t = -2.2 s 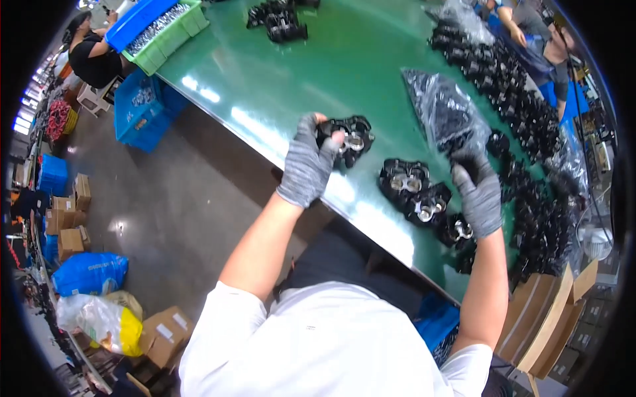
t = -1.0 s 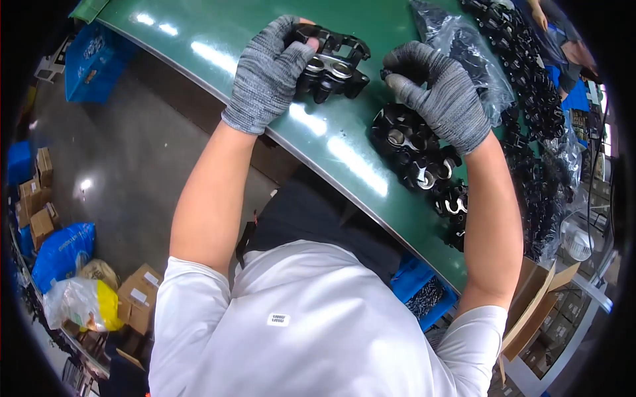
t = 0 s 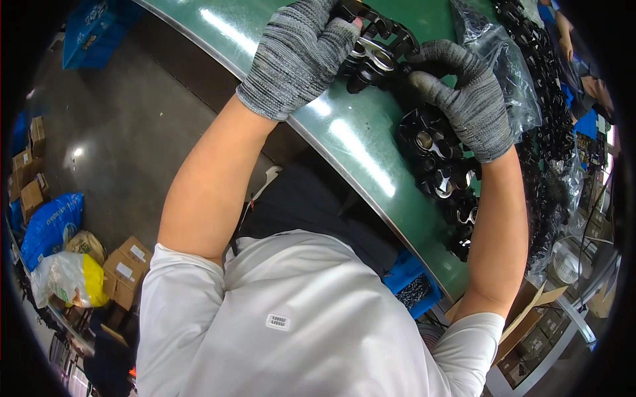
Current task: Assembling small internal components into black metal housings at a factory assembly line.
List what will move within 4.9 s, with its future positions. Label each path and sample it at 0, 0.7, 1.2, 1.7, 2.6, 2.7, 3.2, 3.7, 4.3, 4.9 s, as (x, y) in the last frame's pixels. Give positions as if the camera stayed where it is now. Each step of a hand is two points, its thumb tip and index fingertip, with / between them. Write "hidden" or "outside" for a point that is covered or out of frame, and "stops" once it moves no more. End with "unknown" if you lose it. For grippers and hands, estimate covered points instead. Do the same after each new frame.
black metal caliper housing: (376, 48) (377, 51) (377, 52) (379, 52) (381, 53) (378, 55) (379, 55) (377, 65) (355, 65) (364, 55)
left hand: (358, 13)/(355, 6) (361, 21)/(357, 19) (359, 19)/(354, 19) (359, 18)/(352, 7) (358, 22)/(354, 15) (363, 18)/(357, 5) (361, 23)/(357, 6) (353, 35)/(352, 12) (340, 40)/(337, 22) (352, 35)/(348, 19)
right hand: (414, 81)/(412, 63) (418, 82)/(418, 68) (424, 84)/(417, 63) (424, 87)/(414, 72) (426, 85)/(419, 69) (429, 80)/(424, 64) (435, 94)/(415, 80) (436, 101)/(416, 86) (424, 101)/(402, 79) (414, 90)/(396, 71)

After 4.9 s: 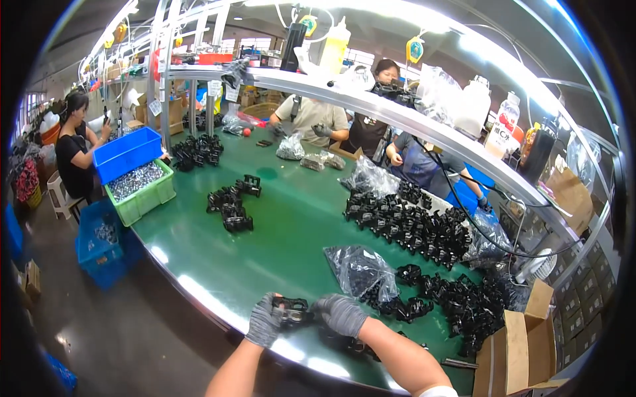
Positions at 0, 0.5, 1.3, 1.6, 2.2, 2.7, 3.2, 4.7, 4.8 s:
black metal caliper housing: (292, 311) (293, 315) (295, 318) (295, 320) (293, 318) (291, 318) (290, 310) (296, 355) (302, 361)
left hand: (283, 304)/(279, 295) (282, 306)/(278, 299) (285, 313)/(282, 306) (284, 313)/(282, 308) (282, 312)/(280, 306) (283, 313)/(280, 307) (277, 301)/(272, 291) (279, 364)/(275, 343) (283, 373)/(281, 352)
right hand: (322, 315)/(311, 310) (323, 320)/(314, 314) (323, 325)/(317, 318) (323, 325)/(319, 318) (317, 324)/(315, 317) (316, 323)/(315, 315) (334, 301)/(333, 287) (321, 357)/(319, 334) (323, 357)/(319, 333)

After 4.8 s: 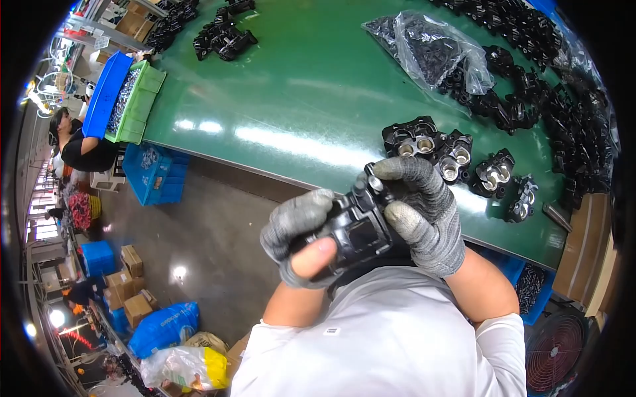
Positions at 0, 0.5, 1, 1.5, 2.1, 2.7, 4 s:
black metal caliper housing: (353, 226) (381, 261) (419, 231) (391, 225) (243, 104) (216, 62) (225, 40)
left hand: (324, 254)/(315, 215) (350, 270)/(343, 235) (366, 253)/(363, 242) (374, 238)/(371, 226) (245, 103)/(239, 101) (226, 73)/(192, 76) (404, 154)/(386, 113)
right hand: (388, 215)/(380, 160) (407, 218)/(383, 171) (419, 205)/(392, 170) (412, 195)/(389, 156) (389, 214)/(384, 179) (394, 211)/(388, 191) (442, 90)/(435, 79)

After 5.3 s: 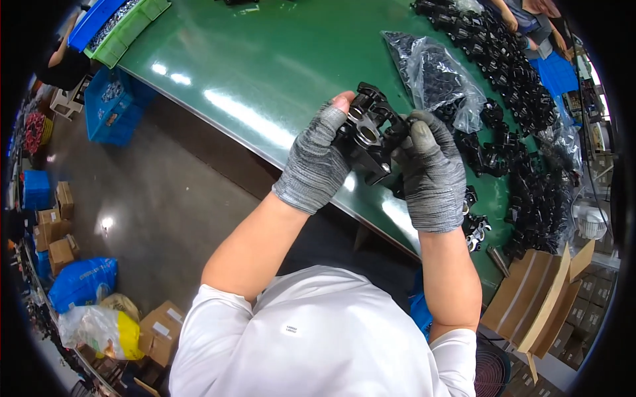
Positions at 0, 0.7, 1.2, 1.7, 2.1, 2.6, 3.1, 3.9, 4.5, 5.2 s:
black metal caliper housing: (372, 132) (352, 119) (347, 124) (355, 122) (356, 124) (365, 125) (363, 123) (362, 121) (355, 119) (342, 107)
small black rubber bushing: hidden (382, 156) (368, 152) (371, 149) (371, 153) (370, 157) (370, 157) hidden hidden hidden
left hand: (344, 100)/(363, 97) (336, 95)/(345, 85) (348, 112)/(352, 82) (344, 101)/(349, 86) (350, 96)/(349, 83) (366, 106)/(352, 92) (362, 103)/(353, 91) (356, 97)/(352, 92) (343, 90)/(348, 86) (323, 82)/(332, 80)
right hand: (420, 124)/(411, 116) (393, 156)/(391, 139) (372, 162)/(372, 142) (376, 162)/(377, 140) (373, 168)/(370, 151) (385, 171)/(375, 156) (383, 175)/(375, 157) (382, 163)/(378, 143) (372, 165)/(371, 134) (368, 154)/(377, 112)

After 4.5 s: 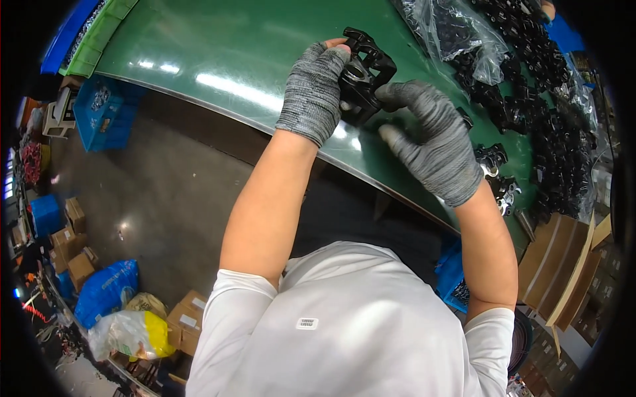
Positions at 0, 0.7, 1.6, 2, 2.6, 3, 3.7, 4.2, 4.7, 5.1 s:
black metal caliper housing: (363, 75) (346, 63) (367, 67) (350, 78) (249, 29) outside outside stops
black metal caliper housing: (456, 139) (456, 139) (456, 139) (456, 139) (456, 139) (456, 139) (456, 139) (456, 139) (420, 95) (399, 111)
left hand: (343, 45)/(348, 41) (318, 39)/(328, 37) (331, 48)/(338, 45) (316, 53)/(348, 46) (237, 18)/(228, 17) outside/(137, 1) (426, 163)/(420, 106) (420, 162)/(417, 132) (398, 92)/(390, 76) (392, 129)/(379, 89)
right hand: (389, 128)/(385, 92) (384, 115)/(389, 65) (375, 123)/(386, 85) (402, 147)/(436, 85) (415, 179)/(447, 147) (464, 156)/(496, 129) (474, 82)/(474, 76) (451, 82)/(452, 69) (456, 97)/(450, 84) (428, 112)/(425, 96)

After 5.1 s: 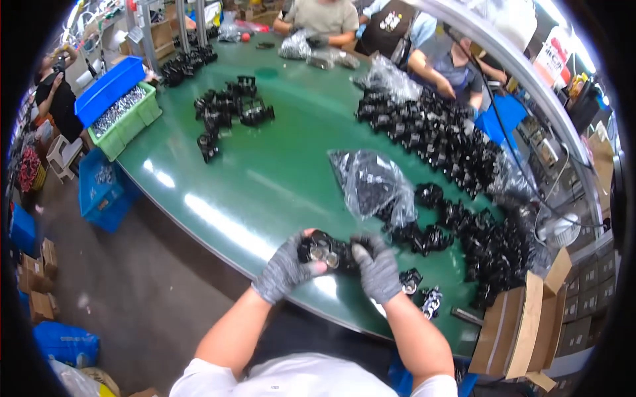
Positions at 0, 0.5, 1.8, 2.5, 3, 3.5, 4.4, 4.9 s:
black metal caliper housing: (327, 252) (313, 233) (320, 248) (319, 247) (320, 248) (321, 249) (305, 248) (262, 214)
left hand: (327, 263)/(321, 237) (296, 210)/(316, 216) (320, 229)/(314, 218) (316, 229)/(316, 219) (320, 231)/(317, 219) (322, 231)/(318, 221) (292, 225)/(315, 224) (247, 196)/(246, 192)
right hand: (356, 248)/(356, 237) (345, 236)/(342, 230) (337, 277)/(337, 268) (334, 282)/(334, 272) (336, 282)/(334, 271) (338, 285)/(336, 274) (344, 289)/(345, 271) (342, 290)/(344, 276)

